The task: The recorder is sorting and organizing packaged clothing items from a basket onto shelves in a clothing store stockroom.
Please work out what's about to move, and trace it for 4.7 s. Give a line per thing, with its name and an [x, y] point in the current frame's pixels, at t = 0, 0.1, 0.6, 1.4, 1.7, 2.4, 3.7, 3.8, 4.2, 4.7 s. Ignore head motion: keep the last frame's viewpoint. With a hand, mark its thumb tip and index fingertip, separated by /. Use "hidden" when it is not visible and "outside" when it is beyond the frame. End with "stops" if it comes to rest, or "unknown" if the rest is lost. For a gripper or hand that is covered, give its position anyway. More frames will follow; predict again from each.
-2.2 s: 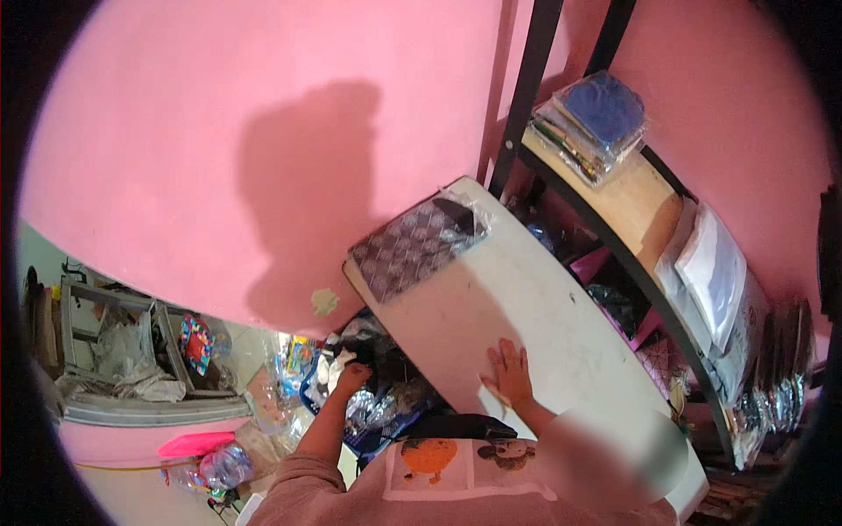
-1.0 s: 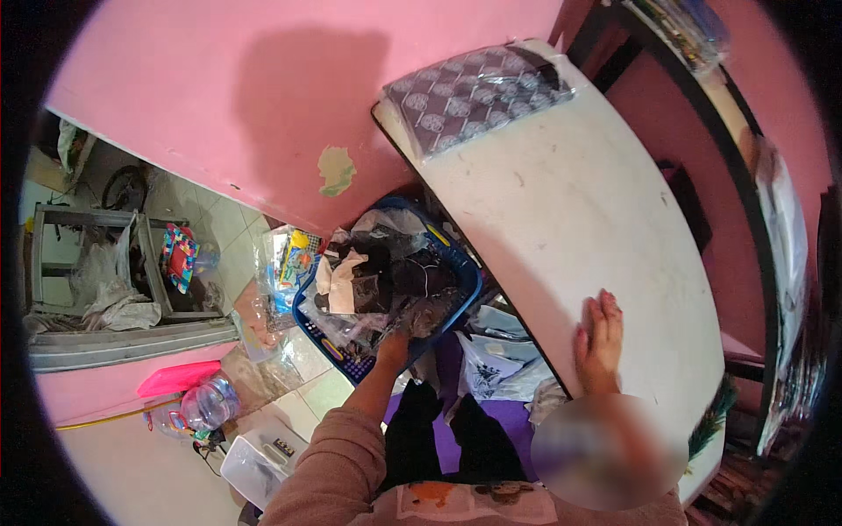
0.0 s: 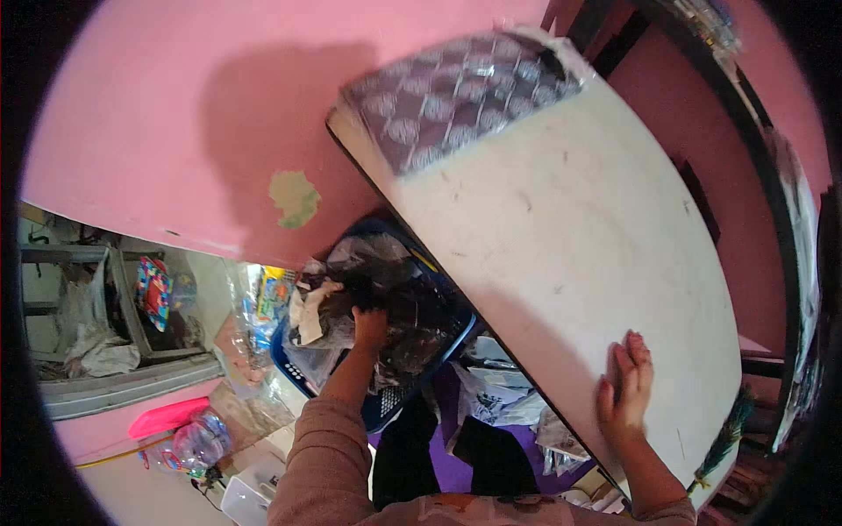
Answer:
blue plastic laundry basket: [372, 322] [372, 322] [372, 322] [372, 322] [372, 322] [359, 335] [301, 446] [277, 454] [225, 478] outside
maroon garment in clear plastic: [413, 322] [409, 330] [410, 409] [675, 292] stops
stack of packaged clothes with blue Stumble Guys shirt: [401, 352] [397, 358] [379, 430] [607, 283] [603, 294] stops
left hand: [377, 323]/[378, 319] [372, 331]/[374, 324] [311, 404]/[311, 378] [604, 364]/[626, 335] [538, 450]/[558, 421] [328, 426]/[310, 424] [214, 464]/[215, 464] [194, 468]/[197, 466] [143, 508]/[143, 499] unknown
right hand: [609, 384]/[619, 349] [605, 382]/[616, 348] [580, 364]/[595, 333] [609, 433]/[610, 420] [571, 445]/[570, 436] [451, 334]/[469, 312] [420, 376]/[436, 361] [410, 383]/[425, 364] [560, 304]/[564, 273] [756, 275]/[761, 274]

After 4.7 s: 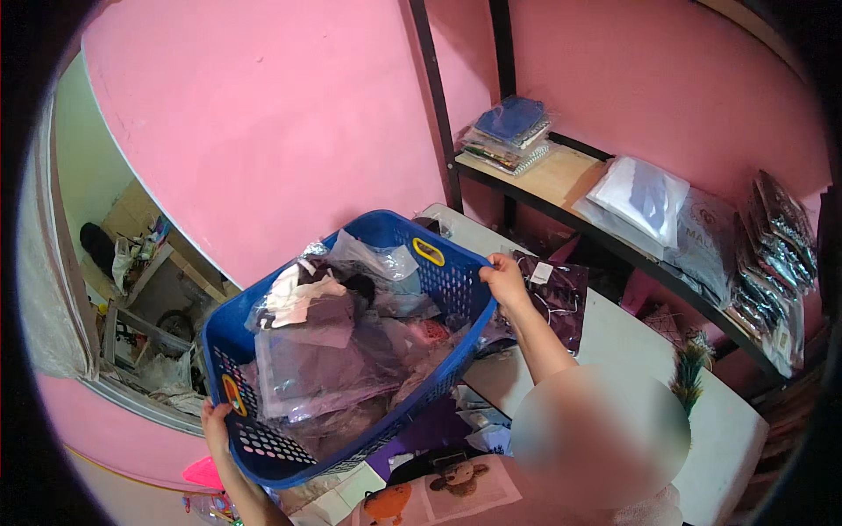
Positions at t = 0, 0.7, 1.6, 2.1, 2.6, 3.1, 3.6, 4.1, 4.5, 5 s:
blue plastic laundry basket: [349, 345] [378, 316] [414, 291] [431, 262] [435, 258] [422, 254] [435, 254] [443, 253] stops
maroon garment in clear plastic: [550, 302] [568, 295] [634, 345] [497, 228] [483, 229] [527, 175] [629, 348] [619, 374] [604, 371] [601, 380]
stack of packaged clothes with blue Stumble Guys shirt: [495, 329] [495, 329] [648, 249] [401, 272] [411, 252] stops
green feather duster: [688, 375] [688, 375] [688, 375] [688, 375] [688, 375] [688, 375] [688, 375] [680, 408] [675, 405] [560, 414]
left hand: [224, 404]/[222, 396] [250, 372]/[264, 365] [320, 368]/[306, 346] [337, 324]/[322, 315] [422, 359]/[393, 351] [423, 361]/[399, 356] [415, 358]/[404, 351] [516, 371]/[518, 359] [536, 368]/[529, 354] [531, 409]/[521, 407]
right hand: [476, 271]/[478, 269] [516, 335]/[513, 310] [660, 305]/[666, 294] [454, 304]/[431, 262] [476, 264]/[472, 227] [603, 171]/[598, 157] [582, 361]/[587, 348] [651, 449]/[672, 438] [658, 450]/[671, 440] [594, 445]/[590, 425]

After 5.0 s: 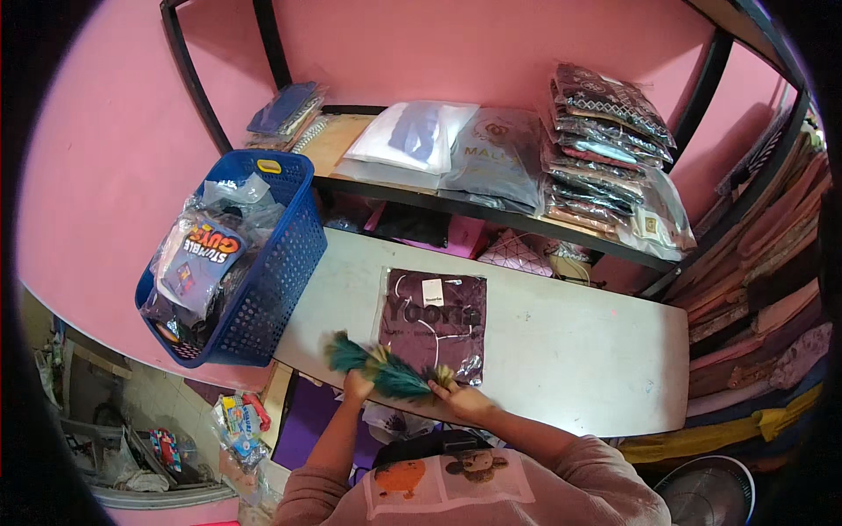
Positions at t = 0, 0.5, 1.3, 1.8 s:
green feather duster: [388, 372] [539, 316] [544, 322] [393, 367]
left hand: [380, 374]/[373, 375] [386, 356]/[373, 355] [476, 380]/[481, 345] [412, 371]/[402, 345]
right hand: [455, 392]/[440, 373] [538, 368]/[548, 349] [540, 381]/[554, 360] [452, 408]/[438, 387]

